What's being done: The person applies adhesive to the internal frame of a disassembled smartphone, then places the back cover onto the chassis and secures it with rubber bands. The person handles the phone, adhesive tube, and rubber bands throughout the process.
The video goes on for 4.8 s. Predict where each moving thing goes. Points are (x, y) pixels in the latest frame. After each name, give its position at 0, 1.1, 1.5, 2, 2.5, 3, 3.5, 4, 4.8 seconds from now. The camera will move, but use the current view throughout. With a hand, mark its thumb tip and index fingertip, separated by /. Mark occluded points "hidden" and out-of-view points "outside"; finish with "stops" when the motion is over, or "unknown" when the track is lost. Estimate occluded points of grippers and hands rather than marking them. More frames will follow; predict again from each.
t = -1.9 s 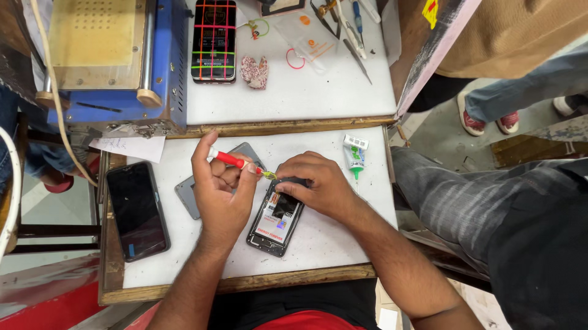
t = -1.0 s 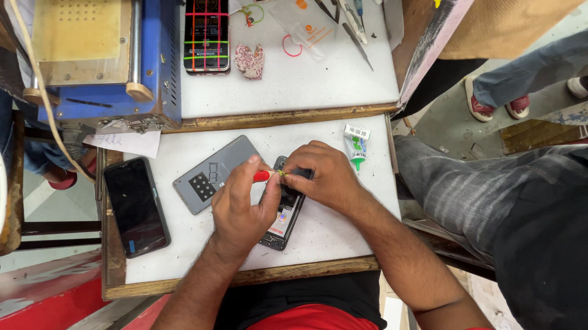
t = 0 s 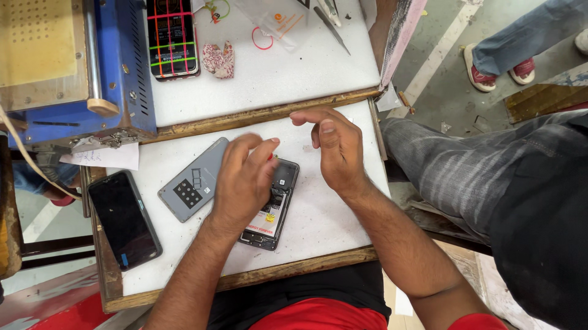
red and white precision screwdriver: (274, 158) (285, 145) hidden hidden hidden (167, 184) (167, 188) (225, 167) (265, 164)
left hand: (272, 159)/(273, 136) (289, 147)/(290, 119) (295, 148)/(305, 121) (299, 149)/(304, 123) (298, 152)/(308, 125) (176, 179)/(136, 163) (177, 185)/(131, 171) (239, 165)/(192, 140) (286, 163)/(253, 144)
right hand: (327, 121)/(297, 117) (337, 117)/(309, 119) (343, 115)/(312, 120) (345, 115)/(314, 122) (347, 116)/(318, 126) (341, 119)/(313, 129) (320, 126)/(308, 128) (274, 188)/(268, 173) (287, 167)/(291, 159)

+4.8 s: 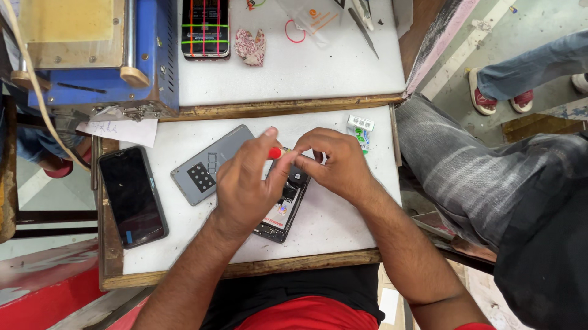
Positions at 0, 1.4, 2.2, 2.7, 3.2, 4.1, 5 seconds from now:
left hand: (297, 154)/(270, 130) (304, 153)/(278, 121) (291, 143)/(259, 109) (292, 145)/(260, 111) (311, 165)/(328, 150) (317, 163)/(334, 144) (317, 161)/(339, 143)
right hand: (293, 159)/(298, 151) (358, 115)/(328, 105) (351, 124)/(319, 121) (352, 125)/(319, 124) (354, 123)/(320, 123) (363, 118)/(326, 123) (366, 117)/(328, 122)

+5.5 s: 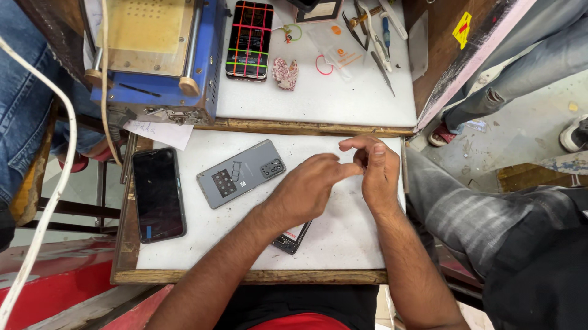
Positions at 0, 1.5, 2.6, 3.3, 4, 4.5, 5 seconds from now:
red and white precision screwdriver: hidden (248, 175) (303, 172) (278, 164) (285, 164) (290, 164) (296, 166)
left hand: (331, 180)/(357, 166) (257, 178)/(219, 147) (310, 174)/(299, 146) (285, 166)/(275, 136) (293, 176)/(298, 152) (292, 168)/(305, 149) (292, 170)/(312, 150)
right hand: (382, 144)/(346, 148) (292, 200)/(288, 179) (311, 180)/(316, 171) (330, 154)/(331, 134) (350, 155)/(328, 144) (347, 154)/(325, 148) (354, 153)/(327, 149)

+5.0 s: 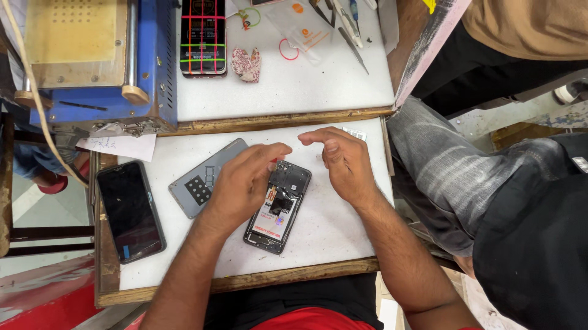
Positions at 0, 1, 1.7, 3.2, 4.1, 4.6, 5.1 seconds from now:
red and white precision screwdriver: (274, 161) (275, 156) hidden (175, 173) (157, 175) (224, 177) (255, 180)
left hand: (270, 165)/(287, 142) (277, 161)/(285, 134) (282, 166)/(300, 138) (183, 173)/(141, 148) (168, 172)/(119, 150) (238, 180)/(185, 149) (265, 180)/(236, 156)
right hand: (330, 141)/(305, 139) (330, 136)/(304, 137) (332, 138)/(306, 139) (299, 162)/(290, 153) (296, 167)/(285, 157) (274, 198)/(268, 182) (277, 190)/(280, 181)

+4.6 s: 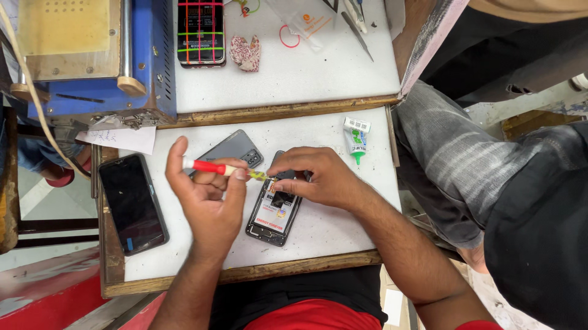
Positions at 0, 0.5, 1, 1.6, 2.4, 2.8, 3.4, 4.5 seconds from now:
red and white precision screwdriver: (225, 170) (256, 173) (253, 168) (263, 168) (256, 166) (262, 169) (266, 154) (256, 148)
left hand: (240, 173)/(185, 141) (266, 173)/(236, 148) (265, 167)/(225, 141) (275, 165)/(240, 143) (272, 164)/(225, 139) (277, 162)/(238, 142) (277, 156)/(250, 124) (267, 149)/(234, 116)
right hand: (277, 191)/(270, 175) (280, 182)/(282, 173) (282, 180)/(285, 172) (284, 177)/(290, 170) (284, 179)/(287, 170) (283, 177)/(288, 169) (355, 112)/(332, 104) (349, 121)/(319, 121)

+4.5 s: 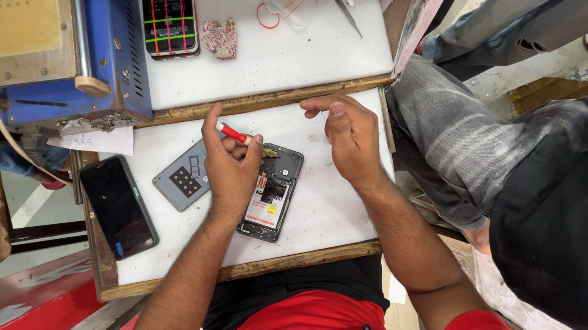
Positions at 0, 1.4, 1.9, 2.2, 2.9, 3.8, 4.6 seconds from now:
red and white precision screwdriver: (244, 138) (263, 151) (264, 151) hidden hidden hidden hidden
left hand: (256, 138)/(218, 106) (275, 152)/(254, 129) (276, 152)/(258, 130) (278, 161)/(287, 142) (284, 146)/(297, 121) (288, 149)/(302, 126) (289, 156)/(307, 134)

